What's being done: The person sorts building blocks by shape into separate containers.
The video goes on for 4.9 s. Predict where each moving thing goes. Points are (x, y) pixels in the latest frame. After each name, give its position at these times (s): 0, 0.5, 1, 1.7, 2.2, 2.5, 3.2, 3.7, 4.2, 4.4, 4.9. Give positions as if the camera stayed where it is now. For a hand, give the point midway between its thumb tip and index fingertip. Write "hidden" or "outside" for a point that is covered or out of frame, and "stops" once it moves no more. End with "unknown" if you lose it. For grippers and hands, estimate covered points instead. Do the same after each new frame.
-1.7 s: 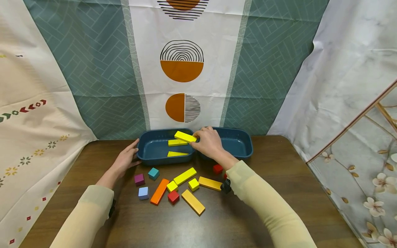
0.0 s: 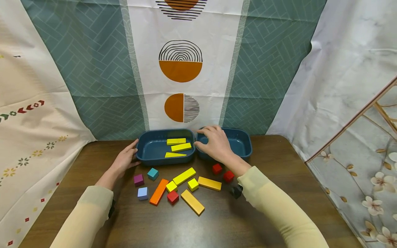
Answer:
right hand: (194, 137) (202, 143) (207, 153) (213, 165) (214, 177) (215, 181) (214, 187) stops

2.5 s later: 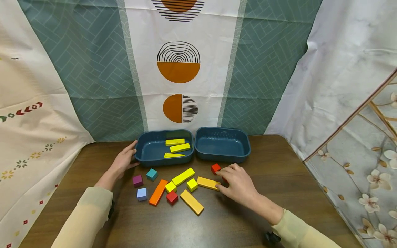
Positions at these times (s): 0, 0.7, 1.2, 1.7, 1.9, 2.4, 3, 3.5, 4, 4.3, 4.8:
long yellow-orange block: (208, 183) (208, 183) (208, 183) (208, 183) (208, 183) (209, 183) (210, 182) (213, 172) (212, 158) (209, 152) (203, 144)
right hand: (214, 181) (213, 187) (213, 187) (215, 188) (215, 188) (215, 189) (217, 186) (220, 177) (219, 163) (215, 157) (209, 149)

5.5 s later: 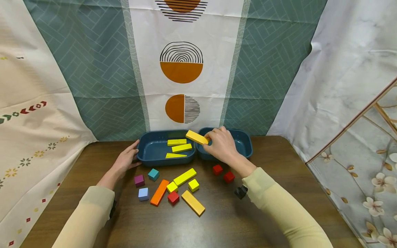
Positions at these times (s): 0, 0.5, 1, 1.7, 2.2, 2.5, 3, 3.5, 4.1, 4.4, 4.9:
long yellow-orange block: (197, 138) (191, 136) (185, 135) (181, 137) (181, 152) stops
right hand: (203, 142) (197, 140) (191, 139) (186, 141) (186, 138) (187, 137) (186, 140) (185, 148) (189, 163) (194, 172) (200, 189)

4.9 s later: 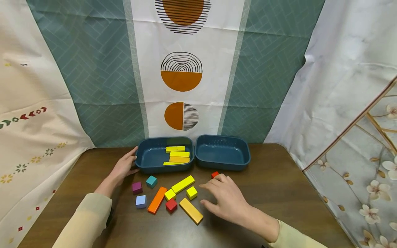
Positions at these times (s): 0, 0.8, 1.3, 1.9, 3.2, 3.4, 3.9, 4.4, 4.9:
long yellow-orange block: (191, 211) (191, 211) (191, 210) (191, 209) (191, 209) (192, 210) (194, 204) (196, 188) (197, 177)
right hand: (198, 196) (196, 219) (195, 219) (196, 218) (199, 215) (200, 213) (202, 206) (204, 192) (204, 182)

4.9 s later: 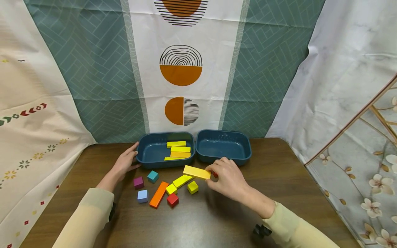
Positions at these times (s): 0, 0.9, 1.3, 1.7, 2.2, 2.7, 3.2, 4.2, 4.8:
long yellow-orange block: (197, 172) (195, 158) (193, 151) (190, 147) (187, 144) (185, 141) (183, 141) (181, 155) (181, 155)
right hand: (205, 177) (202, 162) (200, 156) (197, 152) (193, 149) (190, 146) (187, 144) (187, 142) (188, 146)

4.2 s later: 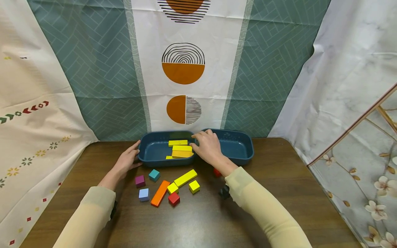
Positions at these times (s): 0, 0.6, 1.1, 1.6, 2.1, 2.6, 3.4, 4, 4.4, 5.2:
right hand: (189, 141) (190, 146) (191, 151) (191, 158) (190, 166) (190, 171) (190, 174) stops

